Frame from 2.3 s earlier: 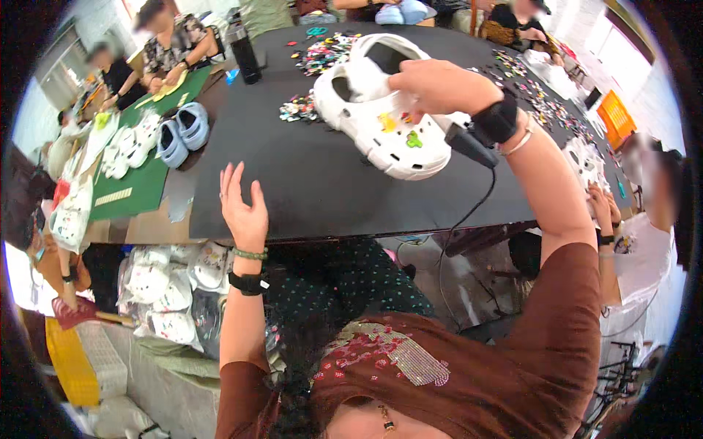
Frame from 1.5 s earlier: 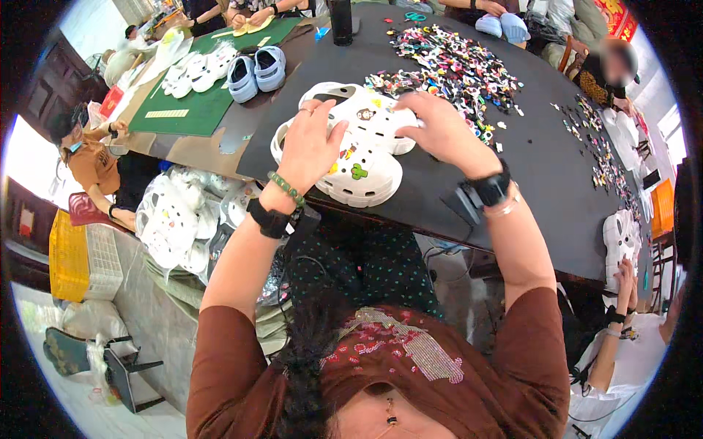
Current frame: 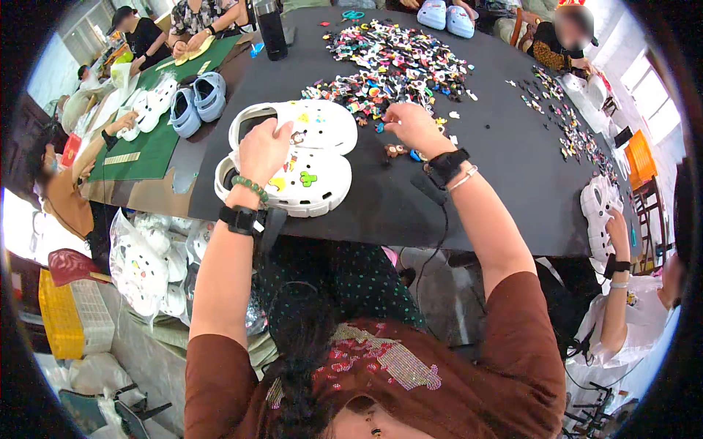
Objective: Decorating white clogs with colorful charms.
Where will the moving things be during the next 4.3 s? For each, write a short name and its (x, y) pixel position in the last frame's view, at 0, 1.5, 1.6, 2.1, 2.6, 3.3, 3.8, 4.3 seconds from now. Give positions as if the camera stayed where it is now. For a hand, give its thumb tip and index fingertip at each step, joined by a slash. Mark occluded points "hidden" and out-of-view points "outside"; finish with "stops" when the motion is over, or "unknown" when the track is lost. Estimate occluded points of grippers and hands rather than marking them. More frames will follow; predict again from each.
small blue charm: (380, 127) (310, 108) (311, 108) (308, 109) (310, 116) (311, 113) (307, 95) (307, 95)
left hand: (289, 123)/(277, 138) (298, 127)/(284, 144) (298, 128)/(284, 144) (297, 126)/(286, 143) (301, 121)/(293, 131) (303, 123)/(294, 133) (275, 112)/(270, 117) (269, 131)/(260, 131)
right hand: (388, 128)/(391, 122) (315, 108)/(314, 100) (315, 108)/(313, 100) (315, 111)/(315, 104) (318, 113)/(317, 105) (316, 114)/(311, 88) (388, 101)/(387, 92) (409, 113)/(407, 112)

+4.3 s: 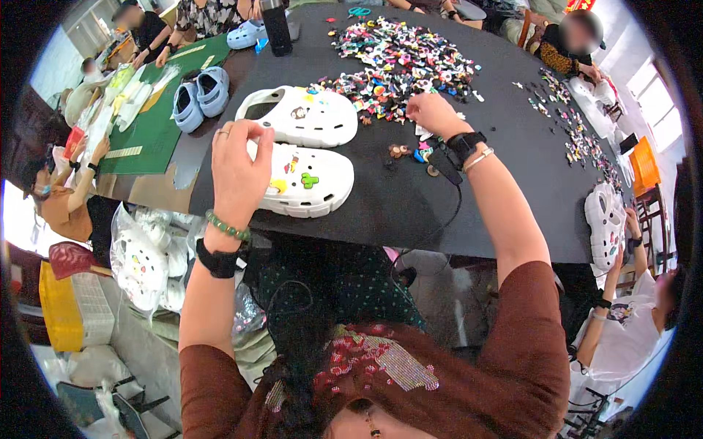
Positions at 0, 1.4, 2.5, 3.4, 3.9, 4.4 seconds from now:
pink and teal charm: (410, 111) (327, 143) (327, 145) (316, 167) (320, 166) (320, 177)
left hand: (268, 134)/(260, 134) (290, 160)/(282, 166) (287, 175)/(276, 185) (286, 172)/(281, 182) (288, 174)/(280, 187) (289, 182)/(284, 190)
right hand: (411, 116)/(410, 115) (337, 144)/(335, 136) (336, 148)/(334, 141) (319, 167)/(317, 161) (322, 161)/(320, 143) (319, 176)/(318, 152)

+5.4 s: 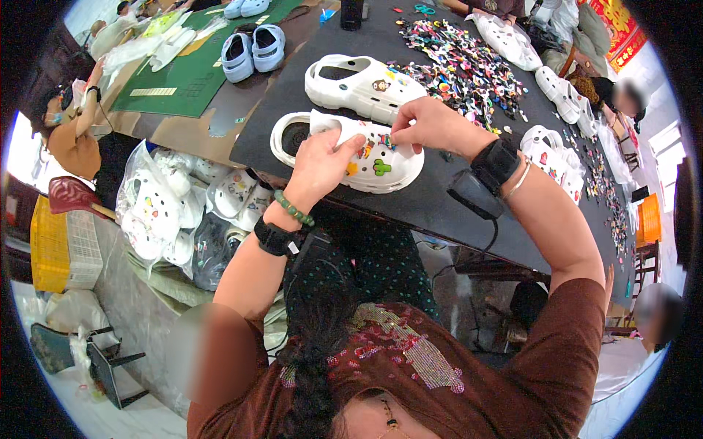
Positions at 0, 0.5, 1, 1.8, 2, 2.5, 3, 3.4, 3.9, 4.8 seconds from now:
white clog with cactus charm: (350, 153) (350, 156) (348, 156) (358, 118) (358, 120) (350, 126) (357, 129) (296, 115) (207, 43) (177, 57)
white clog with cartoon girl charm: (367, 88) (367, 88) (367, 88) (367, 88) (367, 88) (371, 83) (358, 81) (287, 70) (217, 25) (202, 54)
pink and teal charm: (388, 142) (384, 149) (379, 148) (392, 105) (392, 105) (392, 105) (392, 105) hidden hidden hidden
left hand: (358, 141)/(348, 147) (359, 152)/(353, 154) (357, 148)/(347, 153) (351, 109)/(341, 102) (355, 106)/(340, 78) (321, 99)/(338, 76) (340, 104)/(339, 94) (269, 100)/(263, 95) (200, 28)/(185, 29) (310, 139)/(305, 119)
right hand: (395, 141)/(401, 140) (392, 149)/(394, 133) (387, 145)/(388, 134) (441, 176)/(442, 170) (440, 178)/(441, 173) (438, 179)/(439, 175) (437, 179)/(438, 174) (441, 181)/(441, 175) (443, 185)/(442, 179) (484, 179)/(486, 173)

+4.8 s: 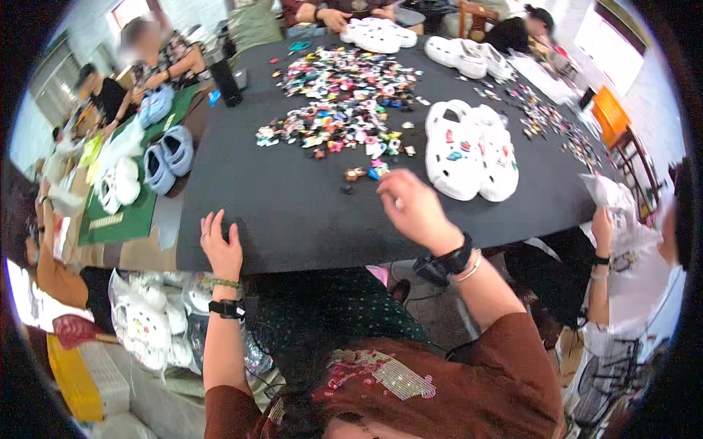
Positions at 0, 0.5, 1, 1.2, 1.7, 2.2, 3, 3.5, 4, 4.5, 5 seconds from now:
white clog with blue car charm: (453, 150) (453, 150) (456, 150) (430, 137) (254, 212) (250, 233) (252, 223) (254, 229) stops
white clog with bone charm: (494, 153) (494, 153) (496, 155) (478, 131) (271, 158) (267, 187) (255, 173) (255, 172) (254, 173) (255, 178) (253, 179)
small white charm: hidden hidden hidden hidden hidden hidden hidden hidden (396, 156) (381, 163) (387, 160)
left hand: (232, 227)/(221, 212) (234, 224)/(225, 213) (236, 224)/(226, 214) (236, 226)/(225, 217) (214, 229)/(197, 211) (251, 204)/(233, 177) (241, 179)/(232, 180) (242, 166)/(228, 167) (236, 176)/(232, 181) (243, 179)/(240, 183) (243, 175)/(242, 180)
right hand: (389, 195)/(388, 188) (492, 151)/(477, 119) (482, 148)/(477, 126) (458, 138)/(453, 112) (282, 188)/(262, 171) (309, 183)/(309, 167) (308, 228)/(313, 225) (375, 188)/(375, 184) (394, 155)/(396, 150) (389, 176)/(390, 165) (390, 161)/(390, 153)

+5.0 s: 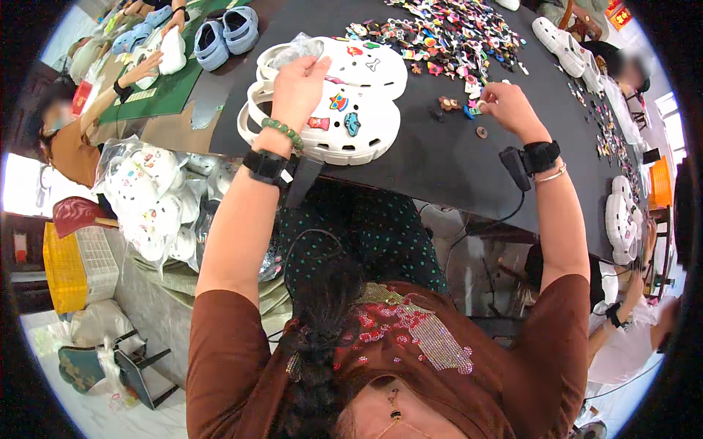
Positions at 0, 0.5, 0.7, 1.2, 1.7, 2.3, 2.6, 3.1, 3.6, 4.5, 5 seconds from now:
white clog with blue car charm: (327, 123) (327, 123) (327, 123) (327, 123) (327, 123) (327, 123) (327, 123) (327, 123) (325, 126) (321, 136) (324, 127)
small white charm: (480, 105) (367, 63) (348, 66) (349, 67) (358, 66) (368, 64) (362, 63) (433, 62) hidden hidden hidden
left hand: (329, 60)/(321, 66) (335, 61)/(321, 62) (335, 60)/(323, 65) (336, 62)/(328, 68) (333, 67)/(331, 72) (332, 63)/(322, 64) (331, 63)/(323, 68) (331, 61)/(324, 64) (320, 76)/(309, 55) (310, 100)/(299, 63) (323, 66)/(308, 51)
right hand: (483, 108)/(486, 100) (371, 64)/(373, 55) (353, 68)/(356, 61) (353, 68)/(357, 53) (349, 61)/(345, 37) (370, 67)/(373, 61) (364, 63)/(371, 56) (431, 69)/(435, 63) (358, 85)/(362, 72) (323, 93)/(323, 92) (428, 52)/(435, 57)

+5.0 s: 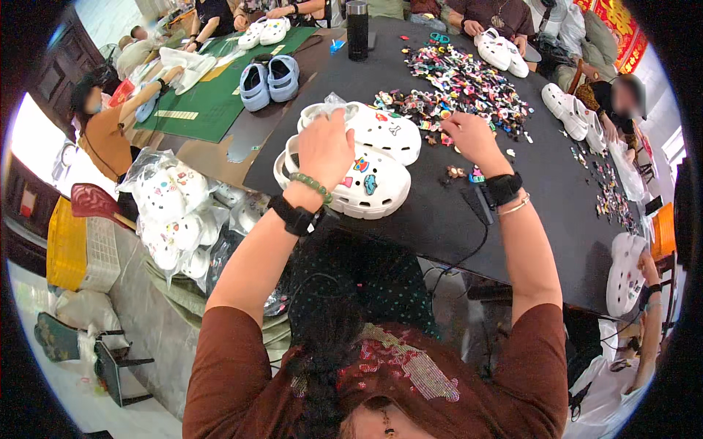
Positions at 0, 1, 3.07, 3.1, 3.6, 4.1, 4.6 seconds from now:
white clog with blue car charm: (345, 181) (345, 181) (345, 181) (345, 181) (345, 181) (344, 185) (313, 153)
white clog with bone charm: (366, 132) (382, 110) (361, 128) (362, 128) (351, 132) (348, 134) (297, 108)
left hand: (352, 129)/(342, 113) (365, 116)/(363, 116) (353, 101)/(341, 110) (353, 101)/(340, 111) (314, 150)/(322, 121) (316, 163)/(314, 138) (281, 148)/(272, 140)
right hand: (441, 124)/(447, 128) (443, 132)/(456, 130) (476, 136)/(478, 139) (477, 138)/(478, 142) (468, 179)/(466, 173) (435, 208)/(435, 204) (416, 208)/(416, 204)

